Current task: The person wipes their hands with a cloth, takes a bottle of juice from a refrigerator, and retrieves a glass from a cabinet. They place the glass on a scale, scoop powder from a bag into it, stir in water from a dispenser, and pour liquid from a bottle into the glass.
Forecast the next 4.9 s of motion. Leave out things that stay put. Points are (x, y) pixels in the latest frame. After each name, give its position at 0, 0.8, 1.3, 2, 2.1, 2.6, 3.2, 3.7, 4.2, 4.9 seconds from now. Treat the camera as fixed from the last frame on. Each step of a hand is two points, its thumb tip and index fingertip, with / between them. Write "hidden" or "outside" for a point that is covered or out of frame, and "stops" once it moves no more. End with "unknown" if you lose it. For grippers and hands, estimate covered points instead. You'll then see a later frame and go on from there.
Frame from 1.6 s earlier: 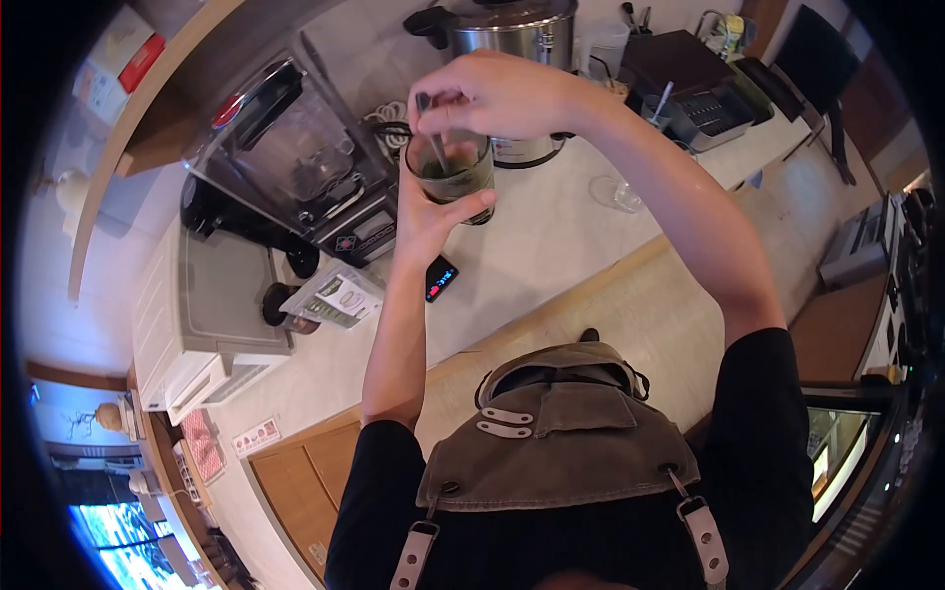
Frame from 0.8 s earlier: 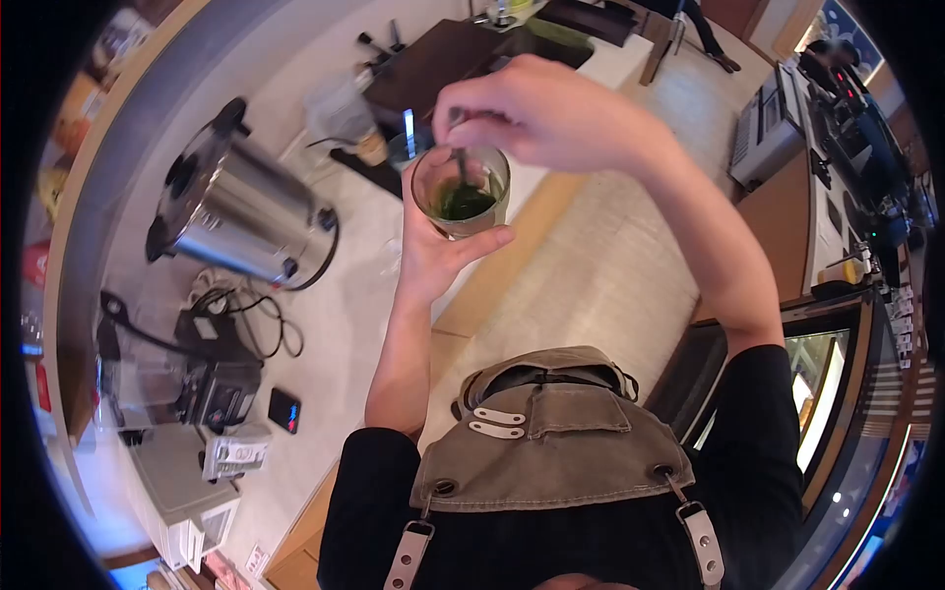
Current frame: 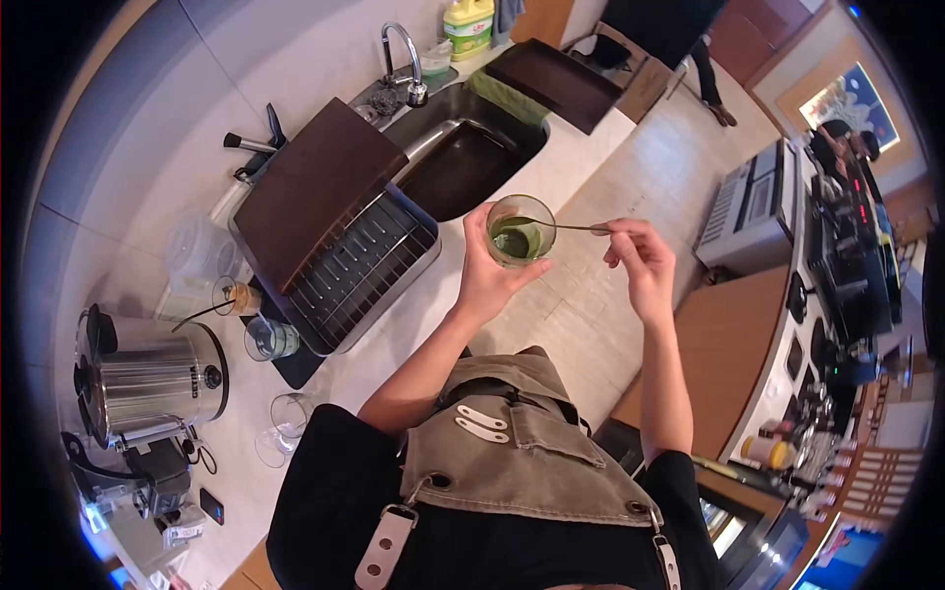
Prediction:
drinking glass with green mixture: (518, 232) (479, 183) (476, 249) (481, 398) (472, 410) (366, 507) (255, 546) (253, 573) (218, 535) (204, 513)
long metal spoon: (558, 226) (510, 156) (472, 138) hidden hidden hidden hidden hidden hidden hidden
left hand: (550, 264)/(497, 206) (513, 182)/(455, 177) (510, 241)/(449, 247) (503, 368)/(461, 416) (492, 380)/(452, 428) (383, 496)/(351, 524) (257, 536)/(245, 557) (255, 567)/(244, 579) (223, 535)/(207, 540) (218, 551)/(209, 548)
right hand: (621, 236)/(613, 227) (540, 136)/(529, 136) (496, 116)/(486, 118) (399, 222)/(383, 215) (399, 223)/(381, 216) (476, 160)/(483, 156) (309, 506)/(303, 504) (227, 518)/(196, 503) (234, 522)/(205, 498) (242, 522)/(224, 515)

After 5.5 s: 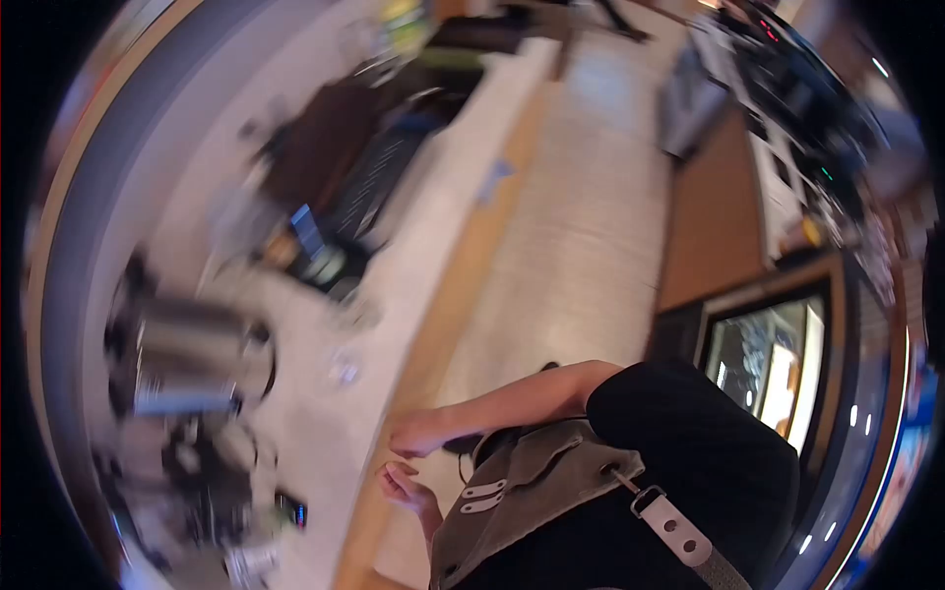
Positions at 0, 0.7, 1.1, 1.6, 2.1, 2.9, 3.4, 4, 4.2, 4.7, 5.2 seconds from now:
glass bottle of pale amber syrup: hidden (857, 228) (857, 228) (855, 235) (864, 210) (800, 118) (739, 224) (488, 451) (390, 518) (293, 553) (286, 499)
white bottle cap: hidden (880, 211) (880, 211) (874, 230) (879, 195) (836, 80) hidden hidden hidden hidden (199, 585)
left hand: (390, 467)/(401, 469) (740, 134)/(735, 136) (862, 177)/(860, 180) (870, 235)/(870, 231) (878, 202)/(878, 201) (819, 73)/(833, 93) (839, 176)/(836, 159) (446, 583)/(441, 542) outside/(261, 578) outside/(203, 584) (206, 570)/(192, 560)
right hand: (410, 456)/(406, 452) (708, 315)/(702, 325) (687, 309)/(672, 308) (727, 257)/(717, 250) (671, 176)/(665, 170) (782, 94)/(802, 126) (731, 200)/(733, 247) (527, 432)/(492, 466) (432, 529)/(394, 541) (322, 569)/(294, 555) (294, 547)/(269, 513)

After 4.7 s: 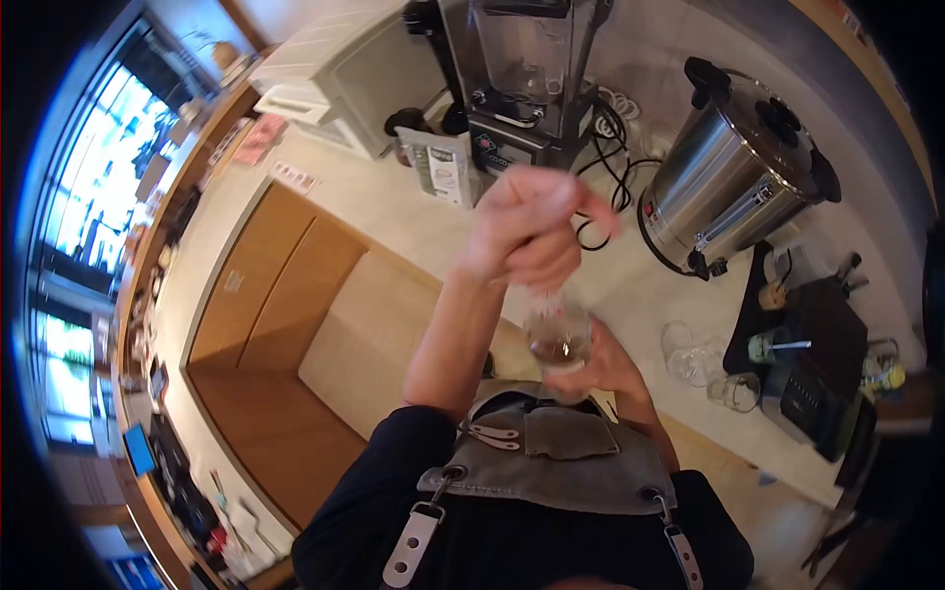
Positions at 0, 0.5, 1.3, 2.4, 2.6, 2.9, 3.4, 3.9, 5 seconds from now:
glass bottle of pale amber syrup: (558, 333) (580, 289) (581, 285) (589, 283) (591, 283) (599, 273) (591, 285) (556, 294) (481, 262)
white bottle cap: hidden (478, 121) (385, 193) (377, 198) (377, 199) (376, 199) (377, 202) (436, 196) (406, 162)
left hand: (554, 185)/(607, 233) (500, 143)/(519, 124) (397, 208)/(398, 194) (390, 211)/(389, 197) (390, 211)/(389, 198) (387, 213)/(387, 198) (389, 215)/(388, 200) (454, 217)/(464, 196) (417, 178)/(435, 161)
right hand: (550, 386)/(540, 319) (533, 303)/(576, 274) (561, 314)/(591, 262) (563, 312)/(594, 261) (554, 302)/(591, 255) (551, 291)/(596, 247) (553, 307)/(591, 260) (521, 315)/(553, 259) (451, 294)/(488, 243)

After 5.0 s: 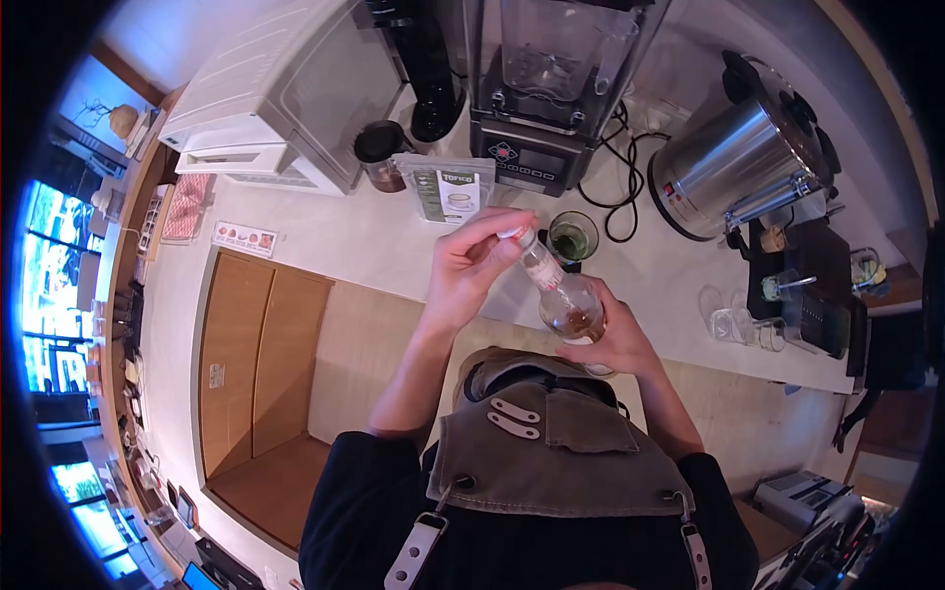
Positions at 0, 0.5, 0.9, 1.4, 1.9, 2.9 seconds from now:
glass bottle of pale amber syrup: (567, 304) (522, 299) (450, 307) (480, 342) (725, 467) (805, 555)
white bottle cap: (518, 232) (466, 222) hidden hidden hidden (812, 550)
left hand: (516, 242)/(531, 213) (455, 235)/(471, 204) (360, 245)/(353, 183) (352, 309)/(330, 301) (775, 477)/(791, 476) (804, 557)/(805, 557)
right hand: (561, 355)/(570, 282) (523, 351)/(525, 273) (475, 363)/(451, 290) (493, 393)/(443, 322) (682, 492)/(648, 437) (787, 548)/(783, 550)

